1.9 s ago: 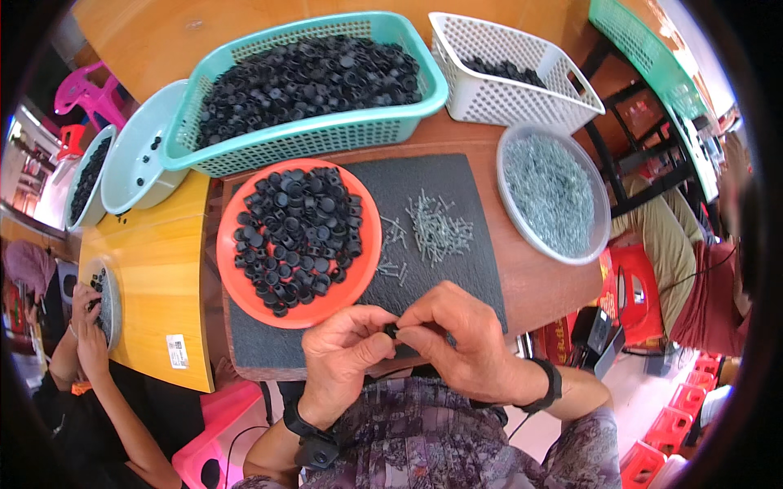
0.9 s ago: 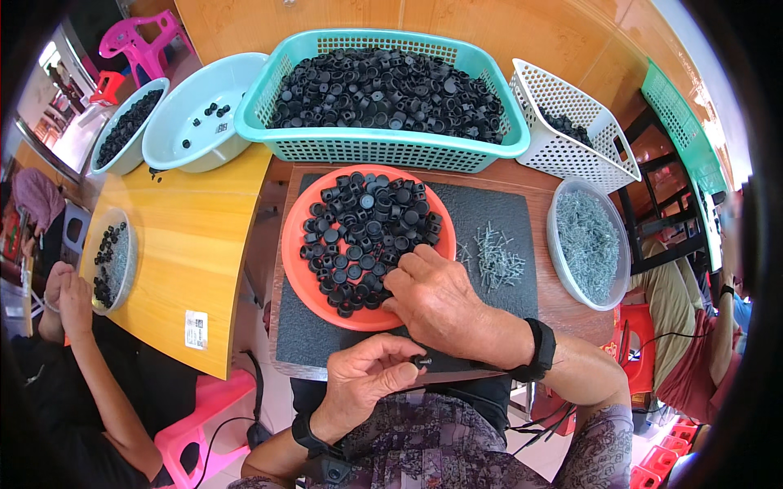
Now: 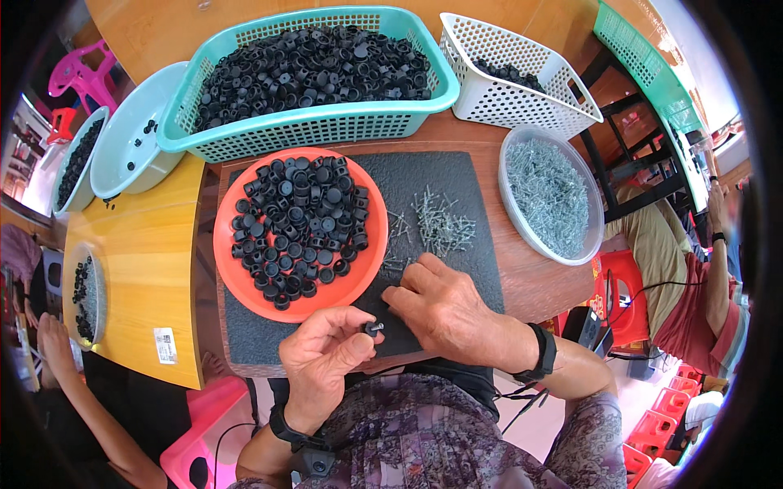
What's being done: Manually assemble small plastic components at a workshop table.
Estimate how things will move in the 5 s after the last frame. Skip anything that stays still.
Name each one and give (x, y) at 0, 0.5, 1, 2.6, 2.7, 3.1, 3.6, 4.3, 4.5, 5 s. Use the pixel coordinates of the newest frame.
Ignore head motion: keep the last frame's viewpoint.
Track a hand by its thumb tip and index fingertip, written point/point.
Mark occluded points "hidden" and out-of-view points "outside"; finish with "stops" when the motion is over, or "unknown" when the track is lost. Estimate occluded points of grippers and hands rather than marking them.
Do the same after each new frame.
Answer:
small black plastic wheel piece: (369, 328) (390, 324) (409, 323) (406, 335) (407, 336) (410, 331) stops
short metal pin: (378, 326) (399, 322) (419, 322) hidden hidden hidden hidden hidden hidden hidden
round black plastic cap: hidden (418, 303) (428, 316) (416, 332) stops
left hand: (372, 337)/(362, 318) (392, 333)/(380, 312) (413, 337)/(401, 314) (414, 348)/(401, 320) (414, 349)/(400, 319) (417, 344)/(408, 311) (417, 345)/(410, 312) (420, 343)/(415, 315) (423, 342)/(417, 315) (428, 341)/(418, 316)
right hand: (407, 313)/(403, 303) (424, 317)/(417, 292) (437, 325)/(424, 300) (427, 341)/(423, 316) (428, 342)/(423, 317) (425, 336)/(425, 317) stops

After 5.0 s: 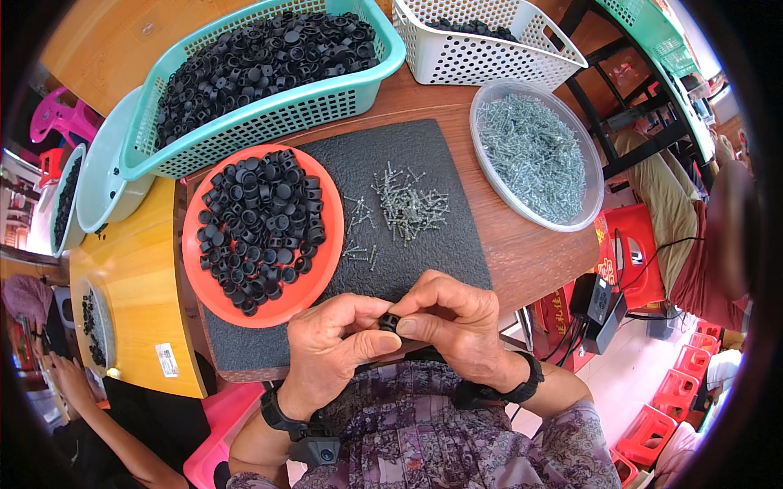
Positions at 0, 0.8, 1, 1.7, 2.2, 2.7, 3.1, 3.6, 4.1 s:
left hand: (402, 337)/(391, 309) (406, 340)/(386, 316) (407, 336)/(385, 311) (375, 336)/(396, 318) (249, 304)/(236, 292) (230, 268)/(234, 245) (219, 273)/(222, 250) (202, 257)/(200, 240) (216, 234)/(210, 213)
right hand: (398, 324)/(396, 311) (383, 364)/(387, 309) (384, 358)/(385, 305) (403, 323)/(396, 294) (506, 29)/(507, 23) (490, 138)/(487, 120) (490, 176)/(490, 168) (474, 248)/(473, 241) (460, 291)/(460, 284)

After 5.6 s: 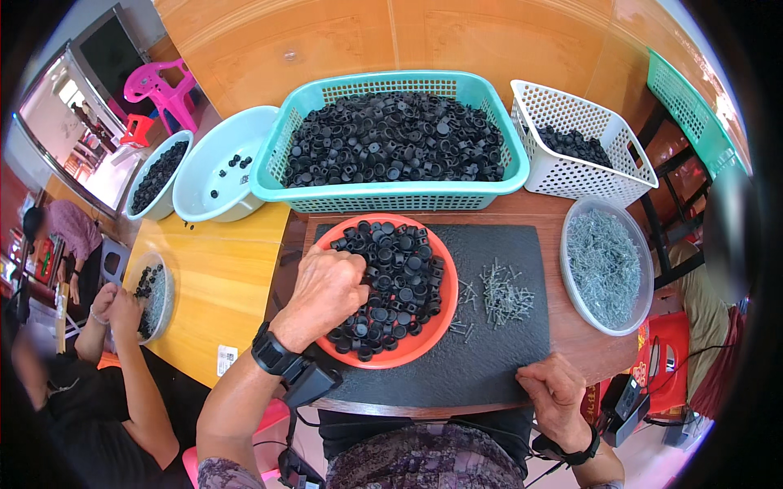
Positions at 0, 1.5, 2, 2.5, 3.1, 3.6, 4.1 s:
round black plastic cap: hidden (502, 357) (499, 358) (497, 362) (488, 361) stops
left hand: (363, 288)/(353, 278) (490, 354)/(491, 352) (487, 353)/(490, 353) (480, 351)/(483, 354) (473, 365)/(476, 357) (479, 377)/(471, 351) (476, 378)/(471, 361)
right hand: (524, 381)/(527, 375) (502, 367)/(513, 347) (499, 370)/(511, 348) (496, 372)/(509, 353) (489, 371)/(496, 352) (483, 393)/(493, 374) (489, 385)/(499, 375)

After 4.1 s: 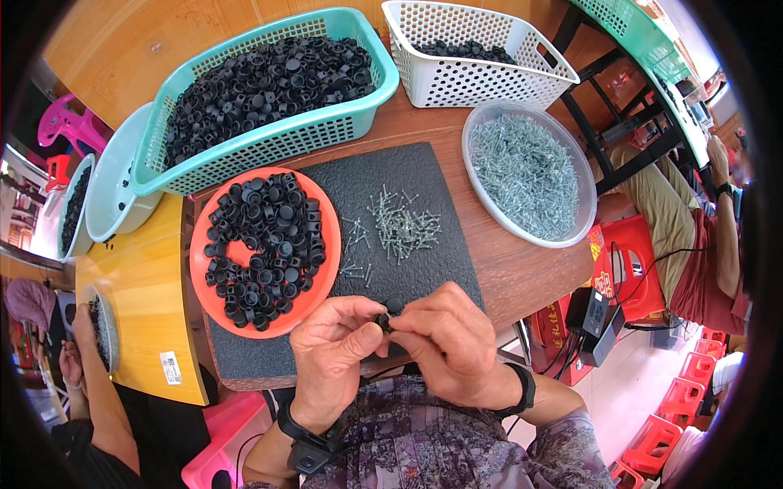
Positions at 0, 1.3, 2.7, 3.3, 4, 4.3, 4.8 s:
small black plastic wheel piece: (383, 322) (385, 334) (365, 335) (384, 346) (394, 351) (375, 347) (365, 342)
short metal pin: hidden hidden hidden (393, 345) (387, 346) (384, 347) (375, 341)
left hand: (377, 329)/(373, 309) (383, 344)/(383, 324) (365, 342)/(365, 326) (380, 356)/(381, 331) (394, 361)/(391, 339) (377, 355)/(374, 338) (359, 349)/(358, 331)
right hand: (402, 334)/(404, 322) (403, 328)/(394, 309) (403, 288)/(405, 280) (416, 347)/(412, 339) (415, 360)/(421, 353) (411, 339)/(412, 324) (406, 307)/(412, 296)

